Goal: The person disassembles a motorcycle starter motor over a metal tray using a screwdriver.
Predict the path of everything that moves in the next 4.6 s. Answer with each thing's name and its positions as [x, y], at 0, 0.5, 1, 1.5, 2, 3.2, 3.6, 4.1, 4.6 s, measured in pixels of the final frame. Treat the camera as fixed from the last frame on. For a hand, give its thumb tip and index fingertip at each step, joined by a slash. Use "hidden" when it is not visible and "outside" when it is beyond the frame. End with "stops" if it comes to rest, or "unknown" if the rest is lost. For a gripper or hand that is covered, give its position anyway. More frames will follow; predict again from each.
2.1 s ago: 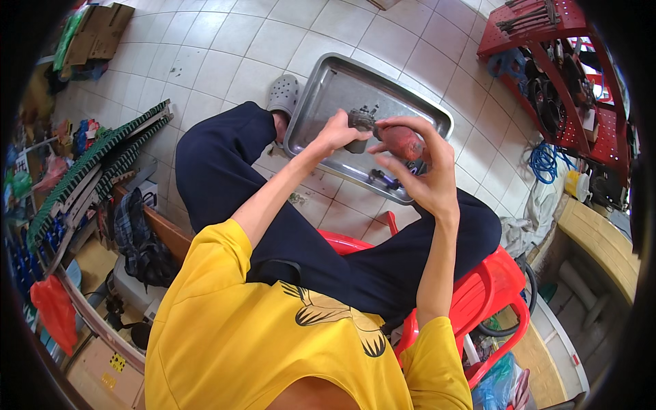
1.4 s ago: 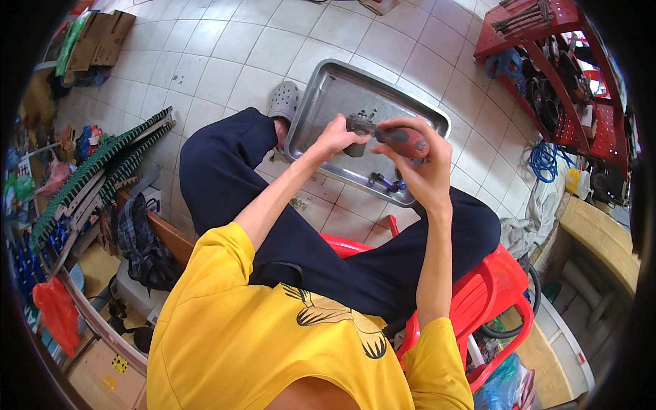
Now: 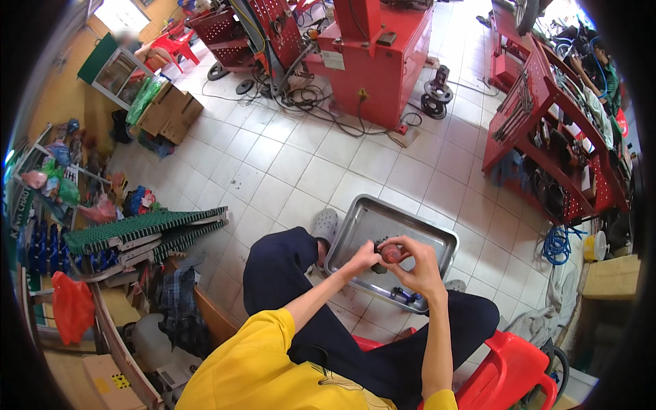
red-handled screwdriver: [391, 252] [398, 254] [399, 260] [403, 250] [399, 259] [411, 257] [406, 252] [411, 251] [465, 245]
right hand: [384, 263]/[391, 248] [385, 267]/[390, 249] [384, 264]/[389, 251] [382, 253]/[392, 240] [378, 258]/[390, 246] [391, 260]/[402, 249] [385, 250]/[400, 247] [388, 245]/[404, 243] [442, 229]/[453, 237]

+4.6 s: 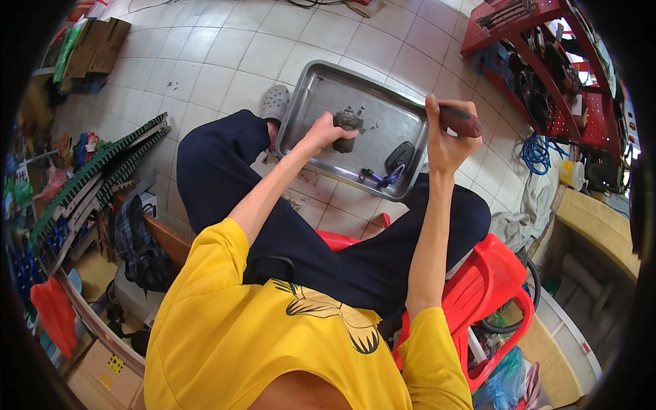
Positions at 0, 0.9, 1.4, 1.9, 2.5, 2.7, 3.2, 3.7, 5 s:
red-handled screwdriver: [456, 121] [381, 110] [373, 102] [383, 101] [387, 122] [397, 118] [396, 112] [398, 115] [389, 113]
left hand: [356, 134]/[338, 122] [357, 137]/[344, 125] [359, 140]/[340, 125] [359, 138]/[341, 125] [355, 134]/[347, 127] [359, 136]/[352, 130] stops
right hand: [423, 96]/[438, 108] [375, 119]/[383, 114] [365, 113]/[376, 103] [369, 107]/[379, 104] [364, 119]/[363, 122] [375, 112]/[372, 114] [377, 110]/[377, 110] [374, 108]/[379, 105] [369, 110]/[377, 109]

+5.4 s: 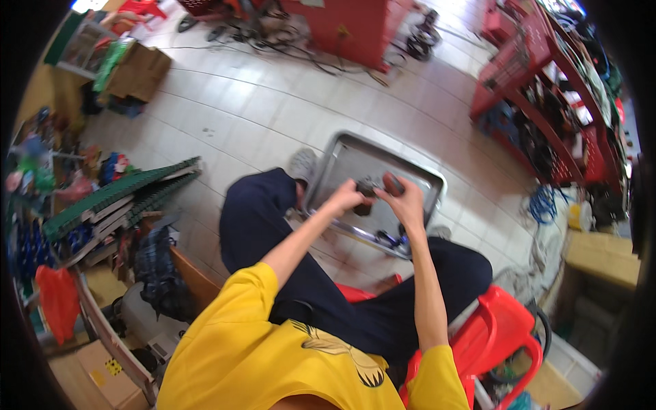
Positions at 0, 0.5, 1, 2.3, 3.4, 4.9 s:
left hand: [375, 201]/[372, 196] [373, 201]/[361, 188] [372, 201]/[362, 189] [374, 200]/[364, 190] stops

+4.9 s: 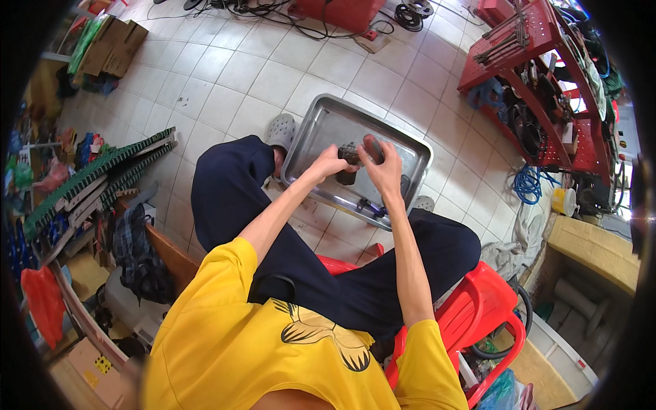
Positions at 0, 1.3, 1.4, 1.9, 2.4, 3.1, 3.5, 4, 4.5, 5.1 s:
red-handled screwdriver: [373, 150] [429, 178] [429, 179] [423, 182] [424, 186] [407, 176] stops
right hand: [359, 148]/[372, 146] [425, 164]/[432, 166] [423, 167]/[432, 168] [416, 169]/[427, 167] [415, 177]/[428, 171] [389, 165]/[408, 160] stops

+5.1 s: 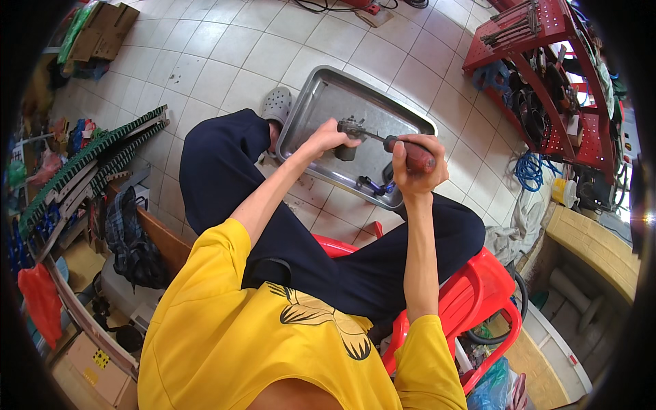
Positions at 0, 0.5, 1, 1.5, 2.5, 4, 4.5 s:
red-handled screwdriver: [411, 154] [412, 154] [406, 152] [394, 147] [387, 147] [400, 151] [396, 150]
right hand: [391, 140]/[413, 136] [393, 140]/[413, 136] [384, 144]/[403, 135] [376, 152]/[398, 130] [365, 168]/[378, 134] [370, 153]/[387, 138] [368, 152]/[383, 132]

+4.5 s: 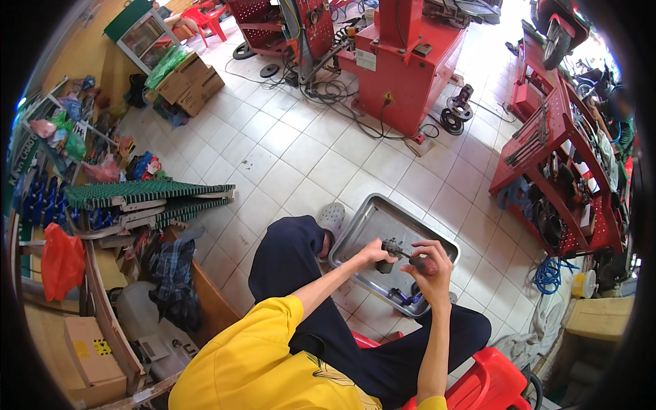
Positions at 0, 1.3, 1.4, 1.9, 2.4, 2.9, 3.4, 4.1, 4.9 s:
red-handled screwdriver: [423, 264] [417, 259] [418, 259] [416, 262] [422, 259] [427, 262] [433, 254] [431, 262] [426, 261]
right hand: [403, 265]/[415, 251] [402, 269]/[412, 254] [404, 268]/[416, 253] [400, 273]/[412, 256] [404, 269]/[417, 254] [410, 268]/[420, 251] [417, 260]/[431, 244] [413, 264]/[424, 252] [411, 265]/[416, 250]

